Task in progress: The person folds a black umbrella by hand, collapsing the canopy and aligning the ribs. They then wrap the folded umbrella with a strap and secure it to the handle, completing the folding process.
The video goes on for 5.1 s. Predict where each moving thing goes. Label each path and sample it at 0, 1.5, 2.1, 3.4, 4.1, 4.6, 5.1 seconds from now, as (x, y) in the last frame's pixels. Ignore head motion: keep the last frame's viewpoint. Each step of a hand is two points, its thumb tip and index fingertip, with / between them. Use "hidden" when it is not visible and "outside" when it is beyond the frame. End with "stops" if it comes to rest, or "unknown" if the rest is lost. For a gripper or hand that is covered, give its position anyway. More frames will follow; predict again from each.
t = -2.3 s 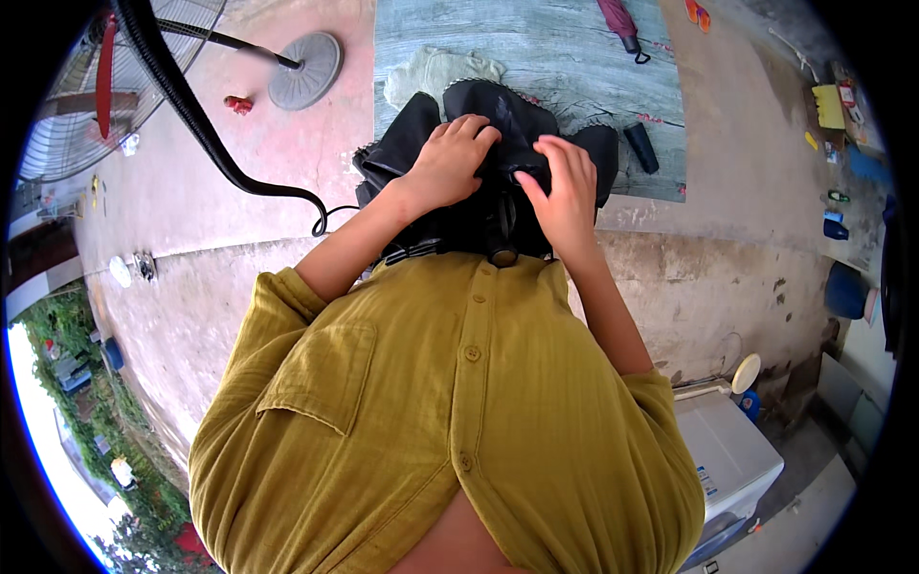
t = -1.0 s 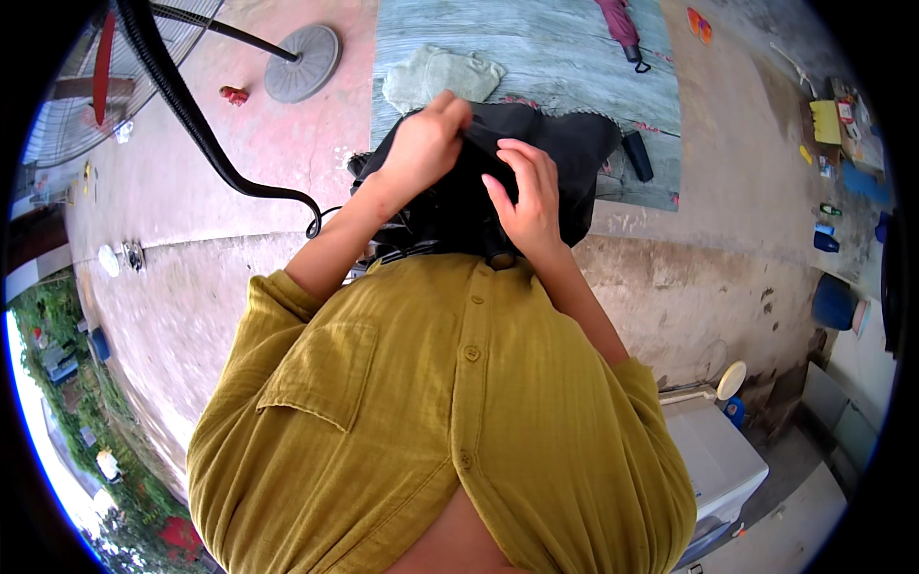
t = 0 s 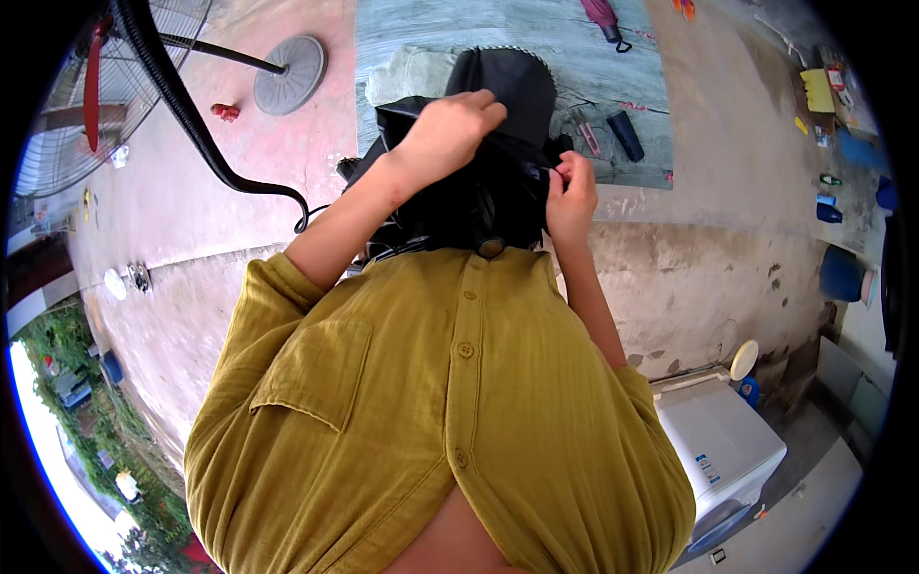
black umbrella with checkered trim: (471, 165) (462, 163) (452, 122) outside (290, 56) (247, 107) (150, 163)
left hand: (488, 131)/(490, 127) (448, 165)/(441, 159) (425, 207)/(420, 196) (408, 30)/outside (405, 61)/(394, 33) (312, 112)/(303, 77) (243, 120)/(240, 81)
right hand: (553, 171)/(561, 155) (479, 224)/(496, 201) (458, 178)/(448, 177) (408, 105)/outside (313, 344)/outside unknown

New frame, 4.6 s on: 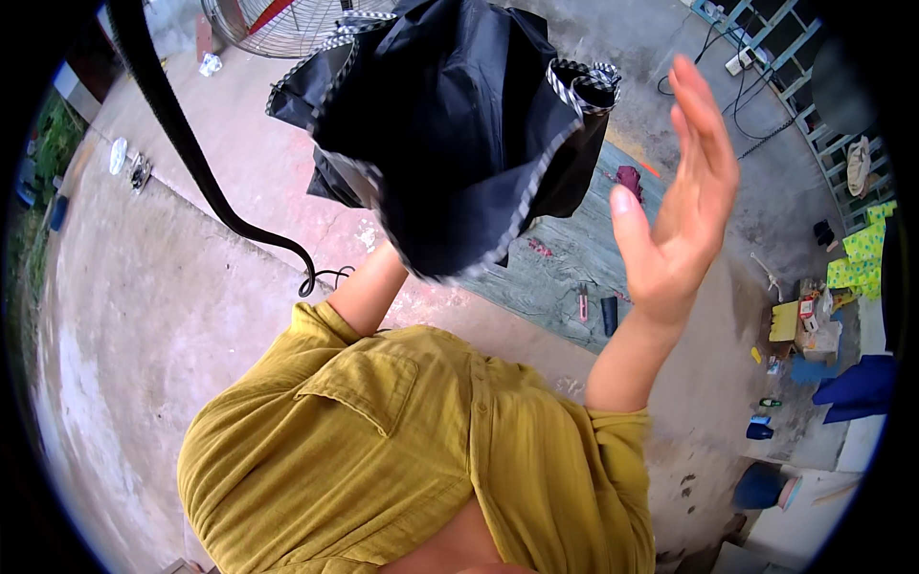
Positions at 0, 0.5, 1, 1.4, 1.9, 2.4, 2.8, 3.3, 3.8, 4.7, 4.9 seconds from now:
black umbrella with checkered trim: (445, 132) (430, 100) (417, 87) (435, 101) (455, 98) (442, 102) (411, 101) (397, 102) (431, 114) (424, 84) (382, 88)
left hand: (481, 170)/(485, 147) (448, 137)/(456, 115) (448, 132)/(448, 102) (461, 139)/(456, 97) (441, 144)/(442, 101) (416, 140)/(422, 109) (396, 134)/(399, 106) (376, 136)/(383, 107) (376, 135)/(392, 109) (488, 127)/(479, 97) (471, 129)/(463, 98)
right hand: (628, 144)/(661, 104) outside (436, 162)/(497, 144) (566, 196)/(556, 202) (592, 177)/(568, 184) (507, 219)/(589, 192) (546, 210)/(551, 210) (636, 172)/(659, 150) outside (586, 158)/(583, 155) (529, 111)/(544, 90)

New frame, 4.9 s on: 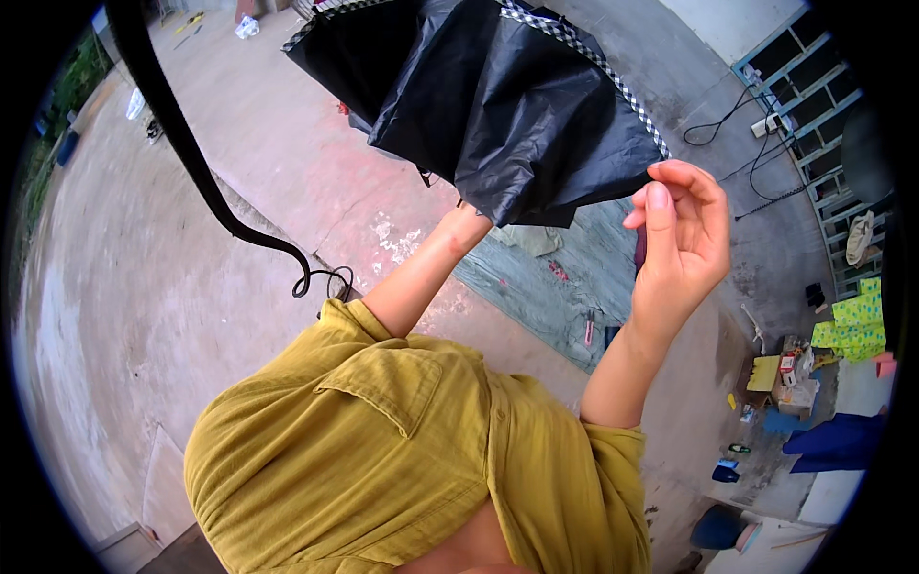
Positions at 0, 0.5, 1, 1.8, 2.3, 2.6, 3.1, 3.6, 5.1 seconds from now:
black umbrella with checkered trim: (488, 108) (489, 120) (473, 127) (475, 106) (570, 114) (557, 138) (608, 165) (617, 174) (641, 158)
left hand: (542, 161)/(539, 130) (522, 156)/(518, 125) (513, 157)/(507, 123) (497, 161)/(487, 132) (560, 219)/(570, 184) (509, 209)/(516, 228) (509, 152)/(487, 129) (490, 89)/(504, 99) (494, 150)/(488, 148)
right hand: (647, 189)/(663, 177) (494, 258)/(487, 260) (652, 170)/(654, 150) (490, 245)/(479, 234) (572, 175)/(546, 164) (581, 191)/(563, 187) (600, 215)/(604, 206) (633, 218)/(645, 207) (623, 212)/(626, 209)

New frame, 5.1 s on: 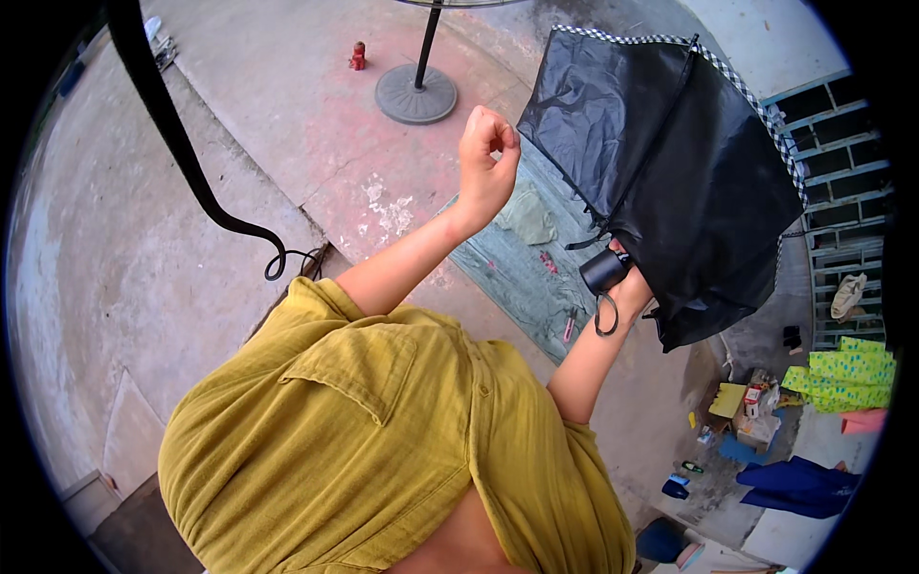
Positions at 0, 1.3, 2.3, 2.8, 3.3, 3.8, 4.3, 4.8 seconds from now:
black umbrella with checkered trim: (668, 179) (613, 139) (587, 153) (601, 176) (586, 171) (584, 150) (585, 159) (593, 180)
left hand: (513, 138)/(506, 133) (526, 161)/(485, 93) (524, 191)/(535, 162) (522, 139)/(520, 85) (496, 136)/(513, 137) (520, 181)/(487, 179) (466, 188)/(472, 220) (474, 142)/(484, 164)
right hand: (638, 232)/(641, 228) (578, 162)/(601, 149) (588, 193)/(604, 171) (597, 211)/(616, 188) (617, 225)/(627, 200) (602, 198)/(617, 177) (584, 188)/(609, 168) (580, 210)/(605, 189)

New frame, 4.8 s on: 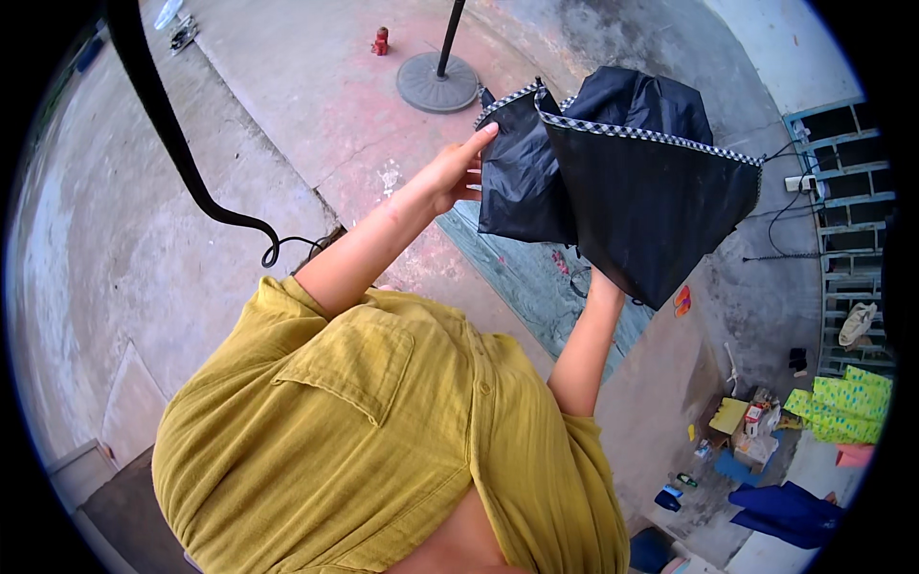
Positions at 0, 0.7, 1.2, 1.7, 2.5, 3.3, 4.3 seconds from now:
black umbrella with checkered trim: (617, 179) (607, 183) (597, 171) (607, 174) (618, 183) (534, 130) (513, 163)
left hand: (494, 130)/(503, 154) (475, 146)/(476, 131) (447, 106)/(444, 114) (517, 190)/(510, 173) (509, 202)/(511, 176) (482, 152)/(511, 146) (496, 153)/(510, 139)
right hand: (602, 209)/(628, 190) (611, 227)/(637, 205) (613, 220)/(633, 201) (599, 220)/(612, 212) (595, 210)/(612, 198) (491, 239)/(500, 208) (590, 228)/(606, 208)

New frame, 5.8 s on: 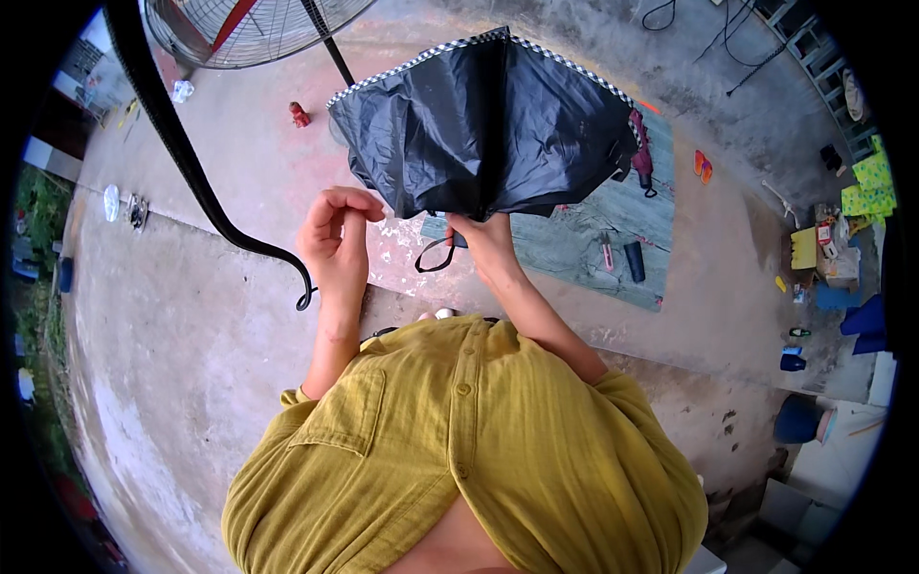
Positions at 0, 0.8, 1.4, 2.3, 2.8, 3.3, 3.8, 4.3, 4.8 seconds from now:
black umbrella with checkered trim: (485, 129) (461, 146) (437, 151) (427, 142) (433, 146) (443, 142) (434, 147) (420, 153) (444, 148)
left hand: (366, 207)/(376, 205) (435, 148)/(416, 141) (410, 169)/(435, 157) (408, 164)/(422, 147) (411, 159)/(425, 150) (399, 155)/(417, 145) (379, 160)/(399, 147) (378, 162)/(397, 148) (394, 161)/(410, 149)
right hand: (445, 215)/(448, 213) (455, 235)/(469, 200) (462, 262)/(449, 227) (410, 195)/(396, 183) (439, 202)/(419, 195) (483, 241)/(487, 225) (483, 210)/(493, 212) (496, 154)/(494, 162) (509, 217)/(498, 213)

